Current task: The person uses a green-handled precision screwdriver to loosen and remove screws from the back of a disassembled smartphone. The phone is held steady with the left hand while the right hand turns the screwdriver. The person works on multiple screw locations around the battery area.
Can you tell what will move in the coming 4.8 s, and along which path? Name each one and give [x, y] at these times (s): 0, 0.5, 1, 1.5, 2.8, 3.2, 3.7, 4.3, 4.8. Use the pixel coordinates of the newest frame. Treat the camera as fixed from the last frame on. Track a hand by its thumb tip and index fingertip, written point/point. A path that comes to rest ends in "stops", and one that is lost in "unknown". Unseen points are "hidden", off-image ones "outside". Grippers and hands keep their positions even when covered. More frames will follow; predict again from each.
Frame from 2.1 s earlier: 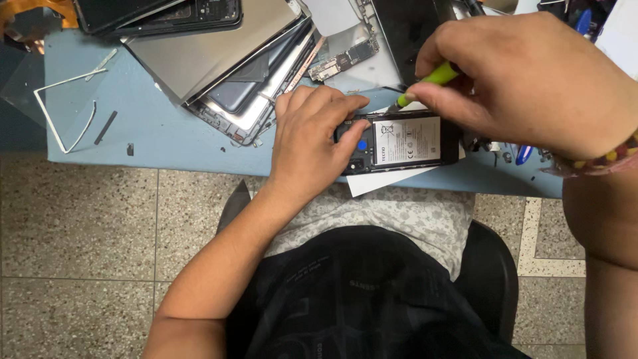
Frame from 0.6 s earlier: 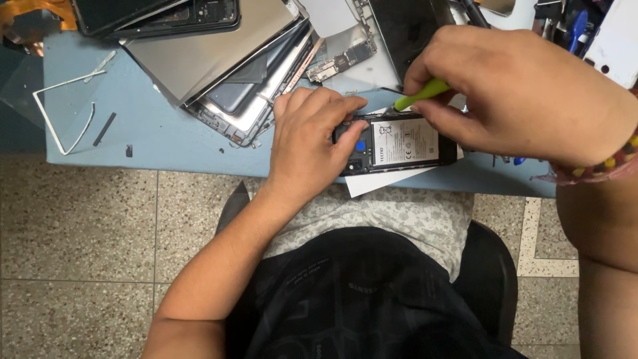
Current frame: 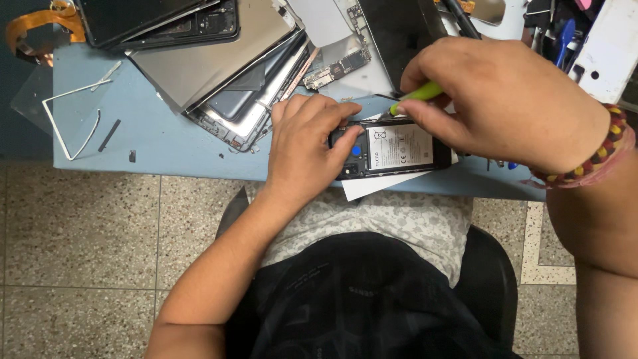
green-handled precision screwdriver: [421, 96] [415, 104] [414, 101] [415, 113] [491, 131] [482, 139] stops
left hand: [358, 132]/[358, 109] [357, 132]/[357, 111] [357, 134]/[357, 112] [357, 136]/[357, 114] [359, 167]/[359, 154] [298, 221]/[302, 215] [264, 124]/[267, 118] [256, 128]/[259, 123] [252, 125]/[255, 120]
right hand: [410, 108]/[417, 81] [418, 125]/[407, 100] [416, 119]/[403, 90] [415, 129]/[419, 102] [506, 131]/[510, 118] [493, 142]/[498, 129] [483, 143]/[491, 131] [486, 143]/[492, 131] [491, 142]/[498, 130]

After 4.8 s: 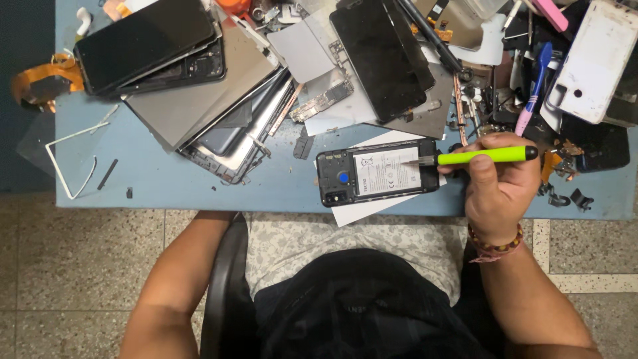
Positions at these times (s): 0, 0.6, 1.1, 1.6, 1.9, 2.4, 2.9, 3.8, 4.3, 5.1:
green-handled precision screwdriver: [472, 158] [497, 156] [496, 171] [495, 159] [458, 148] [390, 144] [385, 142] [482, 134] [463, 151] [467, 134]
left hand: [250, 147]/[253, 142] [266, 239]/[251, 234] [380, 267]/[385, 244] [365, 235]/[371, 214] [357, 222]/[362, 203] [363, 220]/[365, 205] [363, 221]/[367, 205] [362, 219]/[365, 202] [369, 197]/[361, 182] [370, 195]/[365, 186]
right hand: [482, 159]/[488, 147] [509, 160]/[519, 145] [497, 172]/[526, 153] [495, 162]/[527, 144] [458, 157]/[486, 135] [392, 153]/[409, 131] [388, 150]/[404, 128] [482, 139]/[516, 112] [476, 148]/[490, 121] [465, 138]/[498, 113]

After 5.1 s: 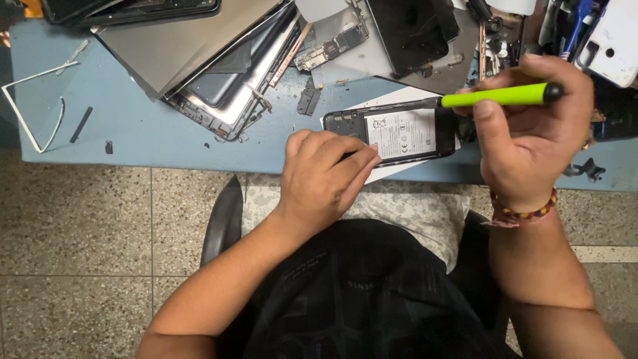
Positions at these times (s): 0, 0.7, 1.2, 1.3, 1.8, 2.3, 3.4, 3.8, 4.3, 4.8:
green-handled precision screwdriver: [485, 98] [495, 126] [498, 125] [500, 111] [468, 90] [461, 87] [453, 85] [451, 85] [444, 85] [444, 85]
right hand: [483, 101]/[523, 73] [492, 134]/[536, 100] [497, 130]/[544, 95] [493, 120]/[542, 83] [467, 100]/[509, 61] [451, 92]/[493, 50] [457, 100]/[477, 76] [452, 100]/[468, 69] [439, 112]/[441, 66] [441, 102]/[445, 71]

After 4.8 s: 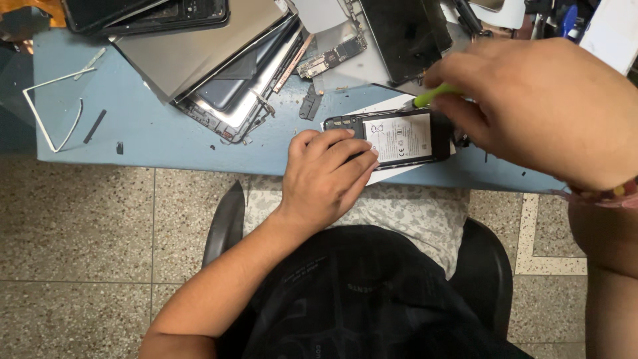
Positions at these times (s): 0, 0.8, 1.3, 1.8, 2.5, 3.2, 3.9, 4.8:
green-handled precision screwdriver: [439, 93] [446, 93] [445, 92] [442, 94] [443, 94] [447, 97] [439, 117] [418, 87]
right hand: [436, 108]/[439, 80] [453, 107]/[450, 87] [450, 106]/[447, 85] [440, 107]/[443, 81] [449, 111]/[441, 80] [454, 110]/[454, 91] [443, 133]/[444, 111] [413, 93]/[426, 76]

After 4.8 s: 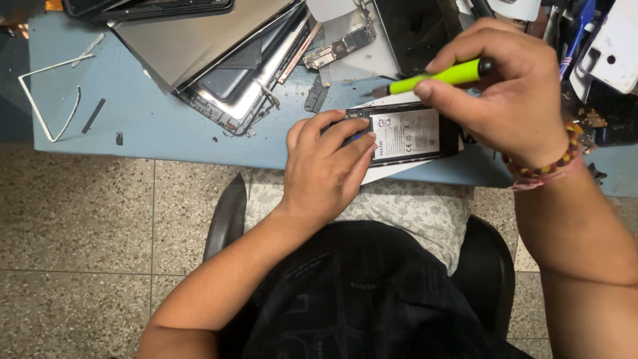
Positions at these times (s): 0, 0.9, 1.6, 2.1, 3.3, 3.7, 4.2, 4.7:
green-handled precision screwdriver: [427, 81] [433, 85] [437, 93] [438, 93] [442, 109] [442, 109] [442, 109] [486, 90]
left hand: [370, 152]/[372, 137] [363, 144]/[362, 128] [365, 145]/[366, 131] [365, 147]/[367, 131] [367, 147]/[368, 133] [366, 148]/[368, 134] [366, 149]/[369, 135] [371, 157]/[374, 145]
right hand: [421, 87]/[435, 70] [428, 75]/[441, 62] [436, 82]/[450, 73] [435, 85]/[450, 73] [430, 104]/[447, 92] [429, 105]/[447, 93] [431, 104]/[446, 93] [474, 86]/[502, 78]

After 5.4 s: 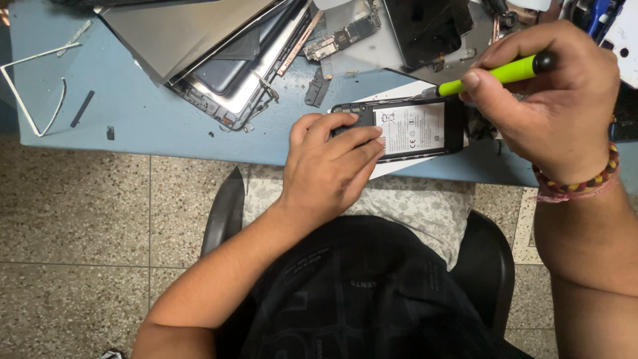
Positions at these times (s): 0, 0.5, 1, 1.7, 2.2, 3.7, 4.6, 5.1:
green-handled precision screwdriver: [482, 80] [482, 80] [482, 80] [485, 79] [484, 81] [477, 81] [491, 89] [485, 106]
left hand: [376, 158]/[381, 144] [377, 158]/[382, 143] [378, 158]/[381, 145] [378, 158]/[382, 144] [379, 157]/[382, 145] [377, 159]/[383, 144] [376, 153]/[379, 143] [381, 136]/[382, 124]
right hand: [481, 79]/[498, 65] [479, 80]/[496, 68] [479, 80]/[497, 68] [480, 78]/[500, 69] [480, 80]/[499, 69] [474, 81]/[493, 72] [497, 74]/[516, 74] [512, 94]/[512, 94]

